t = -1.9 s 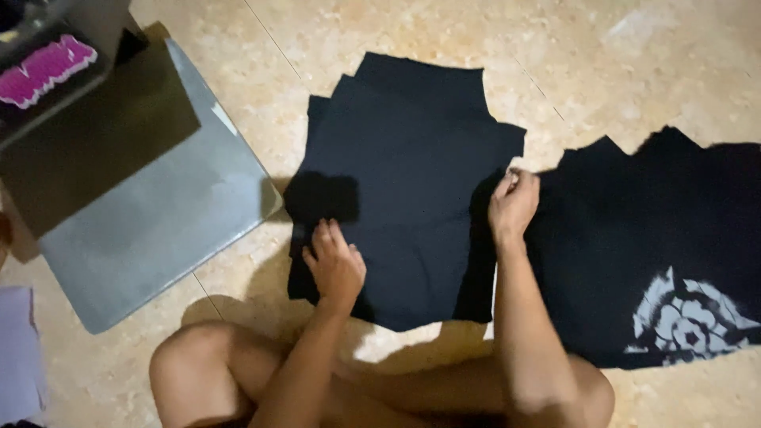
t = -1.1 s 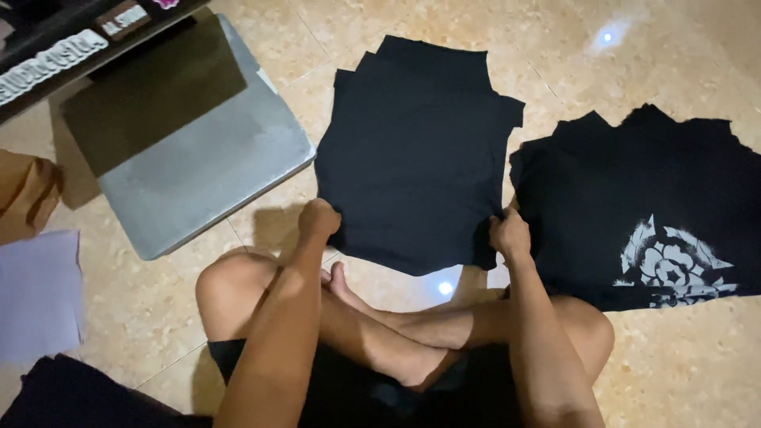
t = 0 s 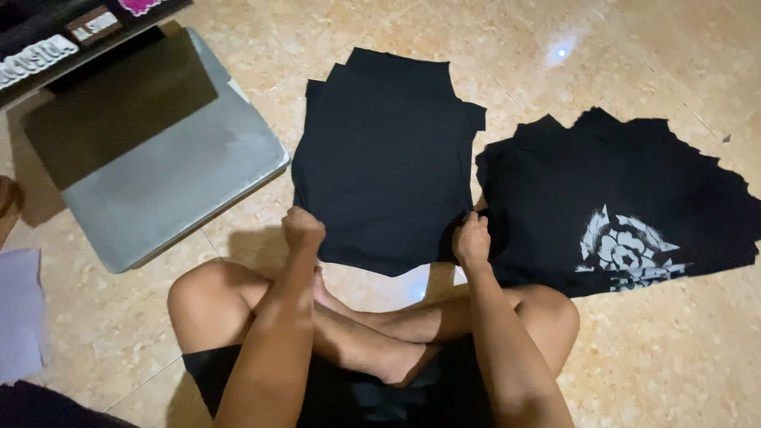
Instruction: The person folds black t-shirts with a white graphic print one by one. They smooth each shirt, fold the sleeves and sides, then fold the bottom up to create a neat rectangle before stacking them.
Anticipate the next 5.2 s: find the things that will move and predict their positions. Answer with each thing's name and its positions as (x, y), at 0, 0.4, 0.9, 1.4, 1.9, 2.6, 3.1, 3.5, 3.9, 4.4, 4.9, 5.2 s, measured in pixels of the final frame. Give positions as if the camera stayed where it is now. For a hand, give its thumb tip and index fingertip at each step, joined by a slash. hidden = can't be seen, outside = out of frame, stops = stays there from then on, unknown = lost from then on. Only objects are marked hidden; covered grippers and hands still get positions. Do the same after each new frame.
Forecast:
plain black t-shirt: (385, 166) (384, 166) (388, 163) (384, 161) (389, 161) (390, 159) (386, 159) (383, 154) (385, 146) (391, 149) (393, 154) (391, 155)
left hand: (309, 224)/(301, 219) (308, 242)/(290, 231) (304, 196)/(292, 199) (304, 190)/(299, 190) (303, 186)/(295, 186) (278, 192)/(270, 188) (378, 176)/(371, 151) (384, 187)/(373, 158) (384, 174)/(376, 149) (370, 102)/(362, 75) (326, 105)/(310, 95) (319, 111)/(308, 102)
right hand: (463, 228)/(466, 222) (470, 228)/(471, 222) (373, 262)/(379, 253) (357, 278)/(361, 270) (357, 278)/(361, 271) (354, 284)/(358, 276) (395, 203)/(392, 198) (393, 149)/(396, 129) (446, 85)/(457, 63) (398, 145)/(411, 126) stops

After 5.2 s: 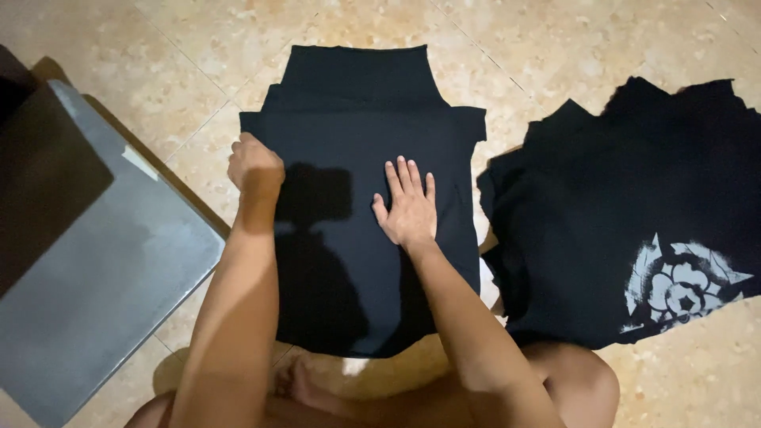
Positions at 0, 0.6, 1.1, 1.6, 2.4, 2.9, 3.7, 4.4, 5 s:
plain black t-shirt: (369, 202) (360, 206) (358, 202) (355, 198) (352, 200) (353, 196) (360, 198) (357, 201) (358, 204)
left hand: (267, 154)/(250, 144) (364, 196)/(343, 168) (369, 203)/(345, 172) (416, 215)/(407, 200) (453, 210)/(455, 206) (464, 202)/(464, 197) (519, 288)/(511, 287) (372, 204)/(347, 169) (371, 244)/(362, 211)
right hand: (376, 197)/(388, 165) (377, 197)/(393, 162) (477, 138)/(497, 113) (449, 132)/(459, 125) (441, 112)/(448, 114) (452, 98)/(443, 100) (409, 133)/(411, 115) (393, 173)/(417, 141) (369, 196)/(378, 164)

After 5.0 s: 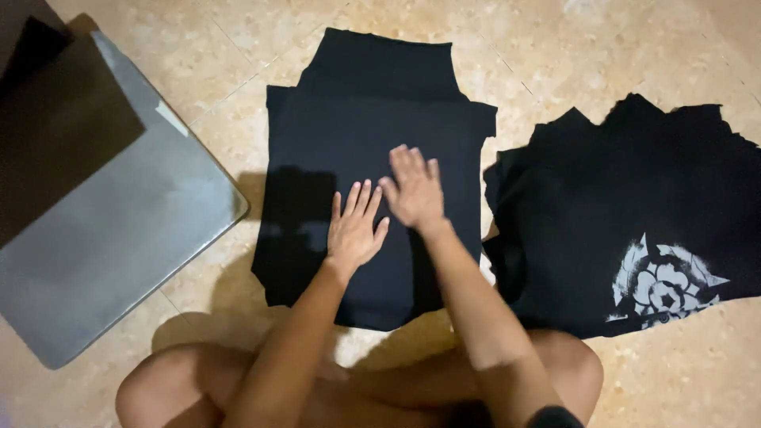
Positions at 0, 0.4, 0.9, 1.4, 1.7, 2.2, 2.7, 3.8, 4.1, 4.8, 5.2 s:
plain black t-shirt: (375, 184) (373, 186) (374, 182) (377, 187) (378, 187) (377, 192) (379, 187) (388, 193) (388, 196) (391, 201) (392, 210)
left hand: (384, 223)/(377, 191) (367, 192)/(353, 159) (364, 189)/(348, 157) (333, 170)/(293, 147) (383, 133)/(378, 103) (330, 124)/(304, 91) (345, 147)/(328, 115) (370, 103)/(323, 99) (368, 107)/(321, 105) (391, 114)/(362, 99) (376, 115)/(339, 100)
right hand: (386, 178)/(396, 149) (386, 175)/(391, 148) (407, 134)/(420, 105) (459, 149)/(487, 128) (388, 121)/(393, 103) (461, 124)/(488, 105) (433, 151)/(452, 123) (397, 103)/(427, 97) (408, 113)/(432, 104) (452, 115)/(448, 125) (453, 117)/(456, 130)

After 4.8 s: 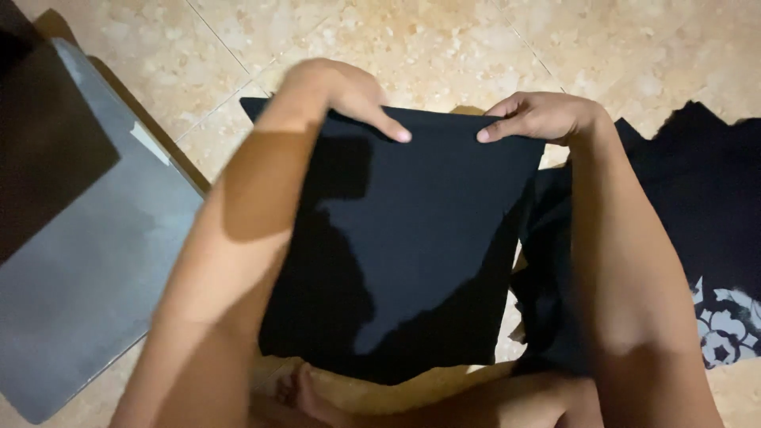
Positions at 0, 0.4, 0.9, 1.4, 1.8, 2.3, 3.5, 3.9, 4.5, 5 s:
plain black t-shirt: (402, 240) (402, 243) (379, 220) (385, 244) (387, 259) (386, 247) (384, 253) (391, 242) (390, 244) (391, 232)
left hand: (405, 142)/(369, 114) (387, 135)/(343, 110) (391, 135)/(384, 91) (383, 296)/(379, 252) (365, 370)/(380, 309) (366, 354)/(383, 303) (369, 329)/(380, 317) (363, 343)/(384, 313) (399, 333)/(384, 314) (356, 311)/(356, 311)
right hand: (479, 137)/(473, 146) (479, 136)/(481, 147) (443, 134)/(453, 102) (427, 282)/(454, 248) (373, 372)/(386, 308) (384, 369)/(378, 318) (364, 390)/(371, 362) (375, 361)/(382, 330) (440, 325)/(462, 314) (455, 212)/(477, 184)

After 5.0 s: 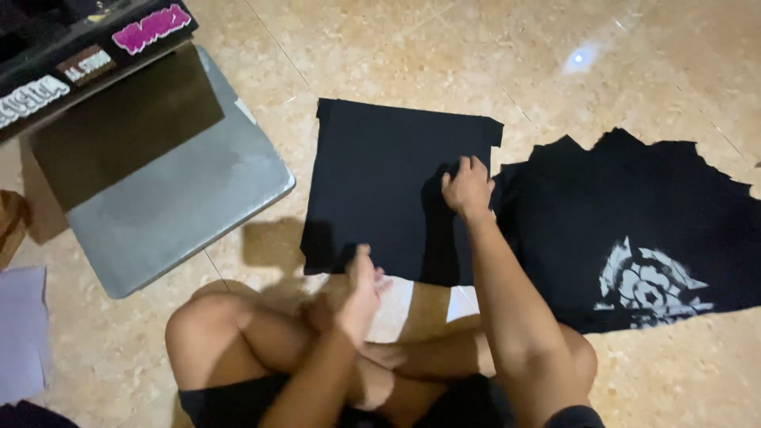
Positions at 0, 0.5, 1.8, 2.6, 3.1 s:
plain black t-shirt: (400, 194) (402, 191) (410, 202) (423, 255) (316, 283)
left hand: (370, 246)/(367, 257) (404, 179)/(394, 155) (338, 188)/(325, 206) (311, 258)/(315, 266) (195, 325)/(216, 323)
right hand: (446, 177)/(462, 162) (399, 157)/(408, 137) (485, 220)/(491, 232) (545, 232)/(544, 237) (433, 213)/(438, 219)

